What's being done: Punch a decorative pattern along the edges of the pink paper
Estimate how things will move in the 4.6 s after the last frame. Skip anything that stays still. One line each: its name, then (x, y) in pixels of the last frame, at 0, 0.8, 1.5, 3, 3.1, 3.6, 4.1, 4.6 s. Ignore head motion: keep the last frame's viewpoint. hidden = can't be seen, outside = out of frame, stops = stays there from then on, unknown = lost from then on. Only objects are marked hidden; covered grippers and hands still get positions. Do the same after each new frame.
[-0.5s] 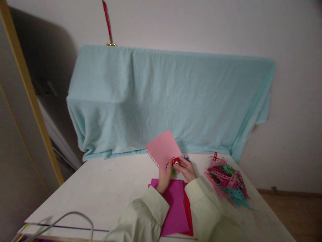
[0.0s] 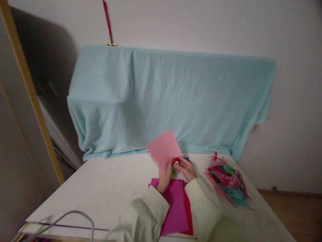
pink paper sheet: (164, 149) (165, 150) (165, 150) (172, 149) (172, 149) (172, 150) (171, 150) (169, 150)

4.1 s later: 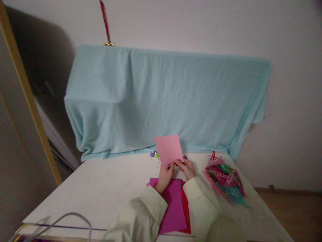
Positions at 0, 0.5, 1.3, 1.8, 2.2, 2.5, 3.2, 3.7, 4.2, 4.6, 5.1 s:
pink paper sheet: (169, 150) (167, 150) (163, 149) (166, 150) (167, 151) (168, 151) (165, 151) stops

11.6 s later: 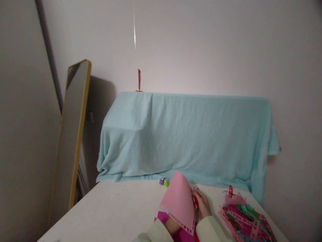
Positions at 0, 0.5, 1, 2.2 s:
pink paper sheet: (181, 191) (186, 187) (177, 177) (177, 176)

